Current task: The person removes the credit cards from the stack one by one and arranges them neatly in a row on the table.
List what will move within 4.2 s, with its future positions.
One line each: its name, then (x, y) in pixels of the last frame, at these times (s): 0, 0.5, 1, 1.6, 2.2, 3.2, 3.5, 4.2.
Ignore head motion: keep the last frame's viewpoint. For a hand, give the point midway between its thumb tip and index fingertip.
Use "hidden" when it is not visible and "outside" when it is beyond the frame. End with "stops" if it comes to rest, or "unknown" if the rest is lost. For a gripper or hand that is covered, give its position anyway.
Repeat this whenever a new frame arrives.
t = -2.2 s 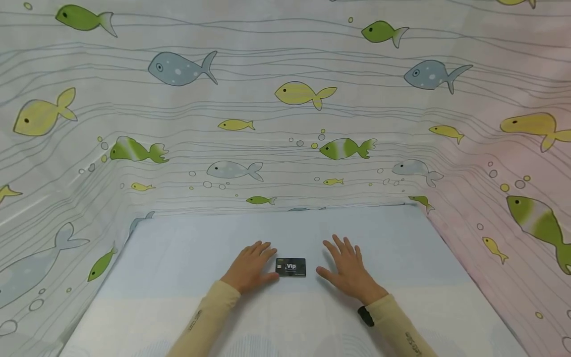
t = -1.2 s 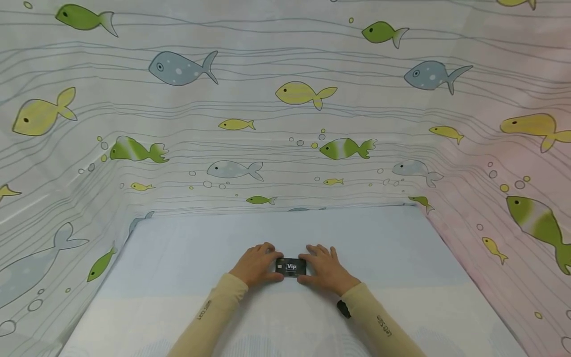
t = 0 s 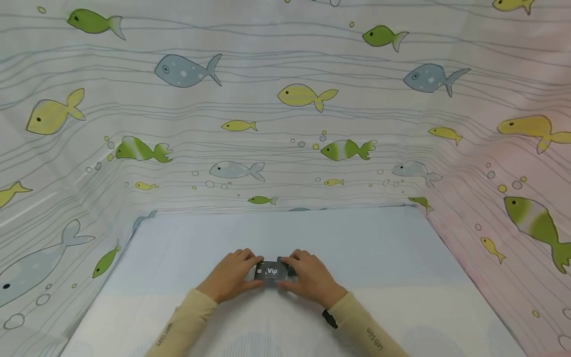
black VIP card: (271, 271) (244, 283) (215, 297) (194, 300) (190, 305) stops
left hand: (257, 273) (228, 286) (200, 300) (178, 303) (174, 309) (182, 298) (194, 288) (217, 280)
right hand: (275, 273) (248, 286) (219, 299) (199, 303) (194, 307) (196, 304) (205, 296) (241, 277)

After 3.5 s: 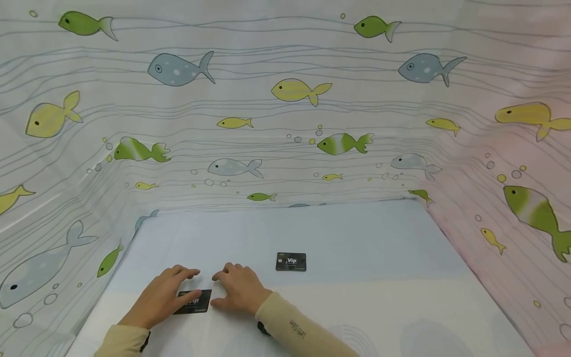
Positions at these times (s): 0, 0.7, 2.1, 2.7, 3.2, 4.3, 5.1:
left hand: (194, 285) (217, 277) (265, 261) (275, 263) stops
right hand: (206, 292) (241, 274) (290, 257) (296, 261) (293, 263) stops

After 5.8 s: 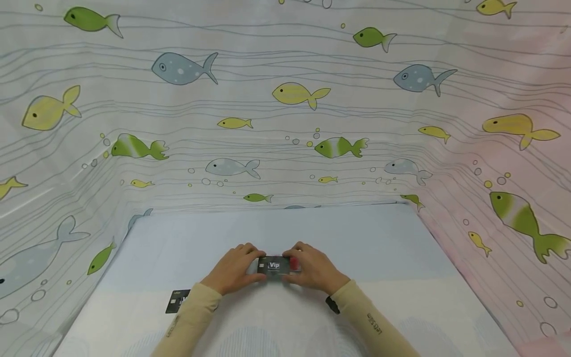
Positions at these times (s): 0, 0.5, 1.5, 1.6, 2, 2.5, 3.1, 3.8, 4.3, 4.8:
black VIP card: (274, 266) (267, 270) (243, 281) (241, 282) (235, 282) (231, 279) (229, 288) (226, 293) stops
left hand: (260, 269) (252, 273) (228, 285) (226, 286) (219, 285) (215, 282) (213, 291) (211, 296) stops
right hand: (278, 269) (271, 273) (248, 285) (246, 286) (240, 285) (234, 283) (232, 290) (230, 297) stops

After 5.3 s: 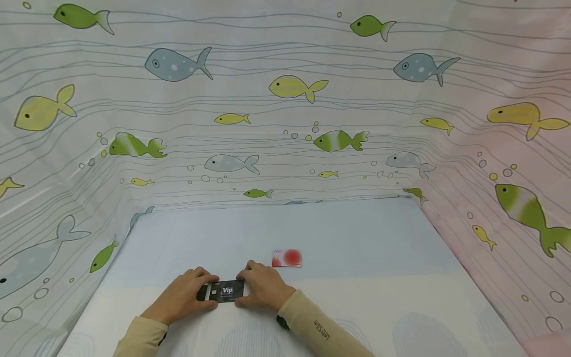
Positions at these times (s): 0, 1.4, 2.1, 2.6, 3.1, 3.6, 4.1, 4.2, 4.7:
left hand: (212, 293) (222, 285) (233, 277) (247, 268) (257, 264) (269, 261) stops
right hand: (230, 293) (238, 282) (256, 272) (267, 266) (277, 263) (288, 260) stops

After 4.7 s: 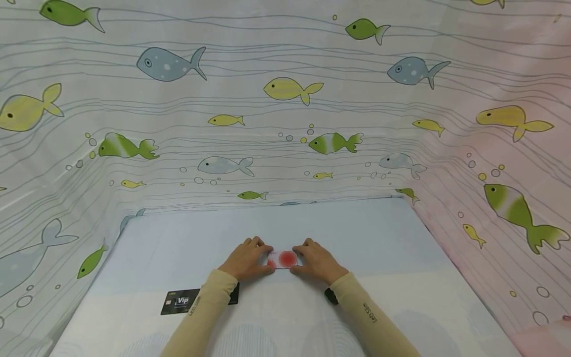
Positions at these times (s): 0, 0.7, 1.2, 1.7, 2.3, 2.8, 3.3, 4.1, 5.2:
white card with red circles: (282, 259) (282, 259) (282, 259) (279, 263) (277, 268) (274, 272) (268, 278) (262, 286) (260, 290)
left hand: (268, 260) (268, 260) (267, 261) (264, 266) (262, 271) (258, 274) (253, 279) (245, 289) (245, 293)
right hand: (287, 262) (287, 262) (286, 262) (283, 266) (281, 272) (278, 274) (274, 279) (267, 288) (265, 292)

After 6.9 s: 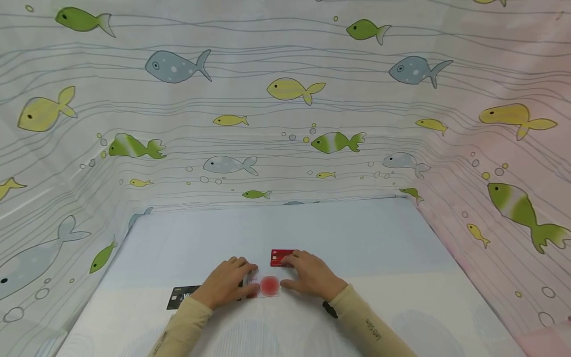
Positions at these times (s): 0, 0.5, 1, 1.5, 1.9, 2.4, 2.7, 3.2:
left hand: (252, 280) (261, 268) (268, 259) stops
right hand: (277, 276) (285, 268) (289, 262) stops

